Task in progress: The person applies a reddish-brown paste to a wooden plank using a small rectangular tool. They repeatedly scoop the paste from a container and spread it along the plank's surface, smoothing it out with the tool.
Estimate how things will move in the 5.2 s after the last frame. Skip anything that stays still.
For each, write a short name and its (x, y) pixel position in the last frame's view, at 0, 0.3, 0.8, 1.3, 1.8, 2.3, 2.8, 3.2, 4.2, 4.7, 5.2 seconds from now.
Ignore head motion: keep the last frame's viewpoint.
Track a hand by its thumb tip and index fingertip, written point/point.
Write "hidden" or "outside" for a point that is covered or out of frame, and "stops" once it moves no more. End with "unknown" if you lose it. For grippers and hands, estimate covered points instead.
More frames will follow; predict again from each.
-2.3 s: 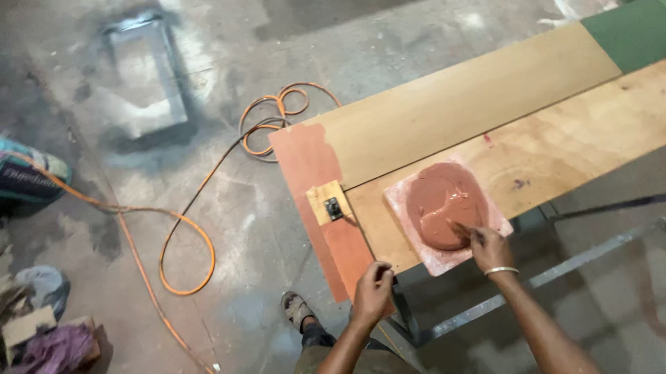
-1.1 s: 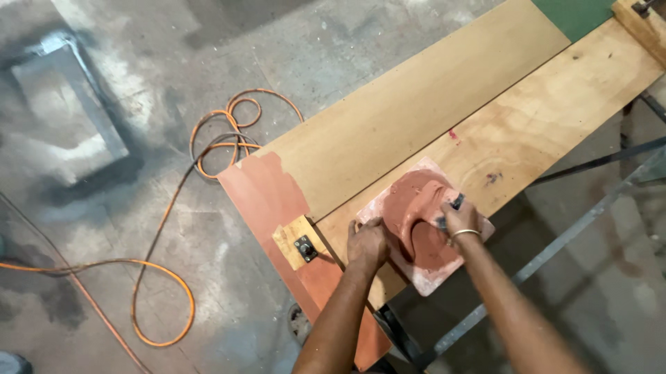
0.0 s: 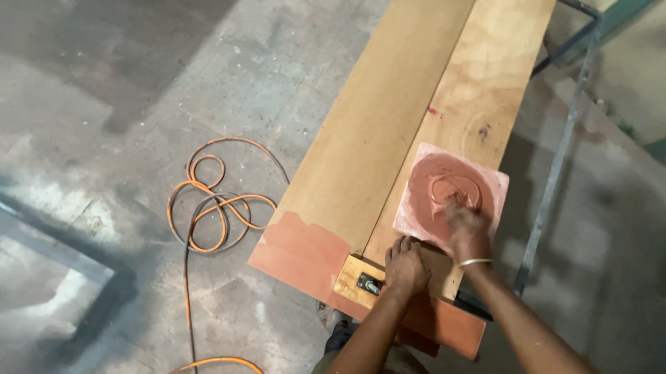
small rectangular putty scraper: (454, 206) (458, 237) (460, 294) (379, 269) (385, 255) (411, 231) (411, 218) (404, 214) (381, 277) (399, 292) (405, 298)
left hand: (423, 261)/(416, 241) (408, 260)/(408, 252) (382, 238)/(384, 248) (358, 245)/(359, 253) (365, 237)/(364, 244) (391, 223)/(391, 229) (391, 215)/(390, 220) (385, 211)/(386, 217) (359, 231)/(359, 240) (359, 287)/(361, 295) (362, 290)/(364, 297)
right hand: (448, 228)/(448, 220) (458, 242)/(458, 231) (467, 293)/(464, 301) (370, 273)/(386, 265) (375, 265)/(393, 256) (400, 237)/(415, 232) (401, 226)/(416, 217) (393, 222)/(408, 215) (374, 290)/(380, 274) (391, 301)/(409, 284) (399, 303)/(409, 286)

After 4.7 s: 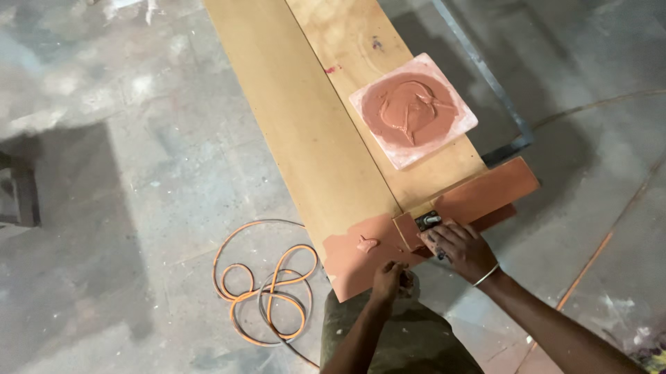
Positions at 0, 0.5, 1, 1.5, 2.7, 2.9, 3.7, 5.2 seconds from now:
small rectangular putty scraper: (432, 244) (440, 244) (455, 226) (429, 241) (420, 259) (467, 235) (464, 240) (381, 221)
left hand: (400, 265)/(407, 268) (403, 263)/(409, 266) (399, 261)/(405, 264) (399, 258)/(404, 263) (383, 254)/(390, 256) (393, 257)/(401, 259) (449, 269)/(454, 263) (407, 251)/(405, 244)
right hand: (433, 255)/(432, 231) (440, 252)/(435, 233) (462, 235)/(456, 224) (436, 250)/(429, 234) (426, 259)/(418, 249) (482, 241)/(481, 232) (483, 238)/(461, 245) (393, 208)/(386, 208)

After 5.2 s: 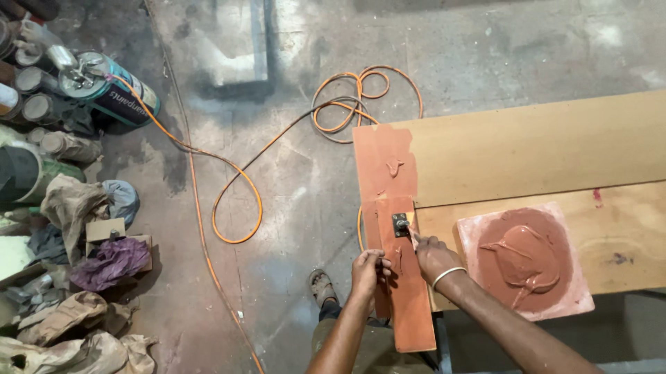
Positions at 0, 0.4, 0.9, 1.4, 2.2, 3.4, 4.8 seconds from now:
small rectangular putty scraper: (414, 238) (412, 234) (410, 226) (413, 224) (413, 261) (415, 218) (417, 242)
left hand: (375, 253)/(382, 255) (373, 259)/(379, 261) (374, 261)/(381, 261) (381, 257)/(387, 259) (376, 260)/(382, 261) (380, 261)/(387, 263) (378, 270)/(385, 271)
right hand: (426, 255)/(427, 248) (423, 247)/(416, 226) (417, 228)/(412, 214) (425, 227)/(415, 217) (429, 274)/(412, 256) (427, 222)/(418, 221) (431, 255)/(423, 240)

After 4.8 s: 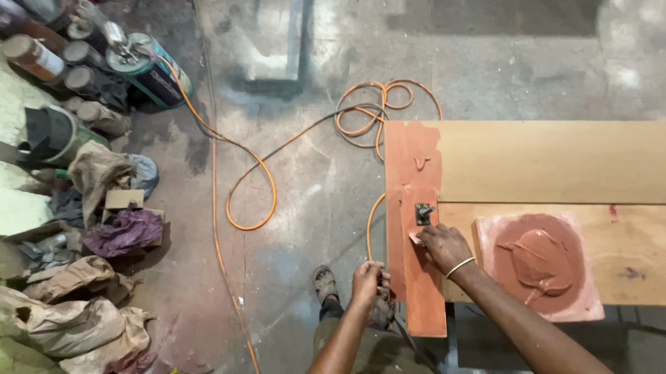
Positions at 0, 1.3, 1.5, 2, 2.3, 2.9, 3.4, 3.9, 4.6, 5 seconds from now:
small rectangular putty scraper: (417, 240) (412, 331) (481, 290) (517, 268) (511, 289) (388, 280) (379, 244) (381, 236) (381, 227) (380, 228)
left hand: (376, 265)/(382, 267) (376, 264)/(380, 266) (380, 264)/(385, 267) (394, 263)/(400, 268) (387, 267)/(393, 271) (347, 264)/(355, 264) (345, 262)/(351, 261) (352, 259)/(357, 259) (343, 262)/(349, 262) (336, 260)/(343, 260)
right hand: (429, 253)/(423, 239) (429, 343)/(416, 326) (486, 299)/(484, 286) (517, 288)/(514, 273) (515, 293)/(514, 283) (401, 280)/(394, 277) (390, 243)/(388, 243) (387, 246)/(390, 241) (387, 233)/(381, 230) (392, 236)/(391, 232)

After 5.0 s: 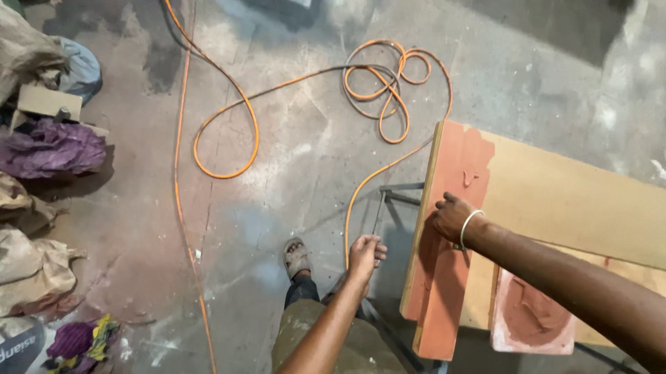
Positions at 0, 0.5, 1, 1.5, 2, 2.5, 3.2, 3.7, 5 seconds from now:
small rectangular putty scraper: (435, 220) (438, 251) (438, 227) (433, 225) (385, 259) (379, 273) outside (429, 373) (361, 288)
left hand: (373, 240)/(379, 241) (389, 239)/(393, 241) (385, 247)/(390, 248) (425, 244)/(431, 248) (368, 249)/(373, 255) (366, 257)/(371, 263) (445, 356)/(458, 366) (435, 346)/(452, 352) (356, 267)/(369, 271)
right hand: (449, 233)/(446, 227) (444, 263)/(445, 257) (446, 230)/(443, 227) (447, 226)/(436, 225) (447, 245)/(442, 219) (440, 321)/(439, 292) outside outside (417, 335)/(414, 304)

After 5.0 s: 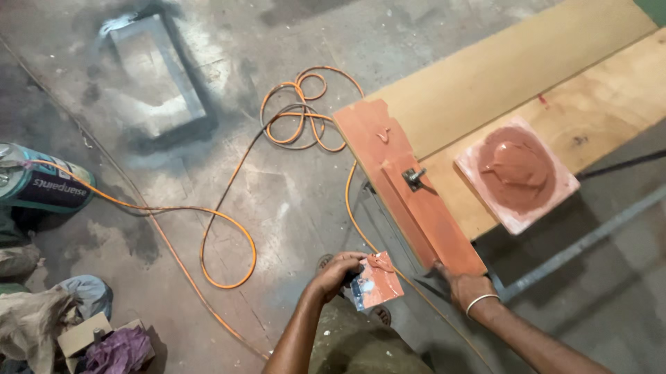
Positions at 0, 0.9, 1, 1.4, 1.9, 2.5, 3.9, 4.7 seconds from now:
small rectangular putty scraper: (375, 280) (400, 364) outside (402, 330) (396, 252) (393, 196) (405, 162) (391, 202)
left hand: (359, 267)/(374, 263) (395, 335)/(408, 339) (397, 355)/(409, 363) (399, 300)/(410, 305) (398, 227)/(405, 235) (399, 176)/(401, 186) (415, 150)/(420, 163) (396, 180)/(402, 190)
right hand: (458, 284)/(438, 261) (464, 366)/(439, 324) outside/(426, 342) (435, 367)/(425, 328) (435, 280)/(456, 268) (412, 250)/(432, 239) (408, 190)/(439, 166) (437, 239)/(462, 233)

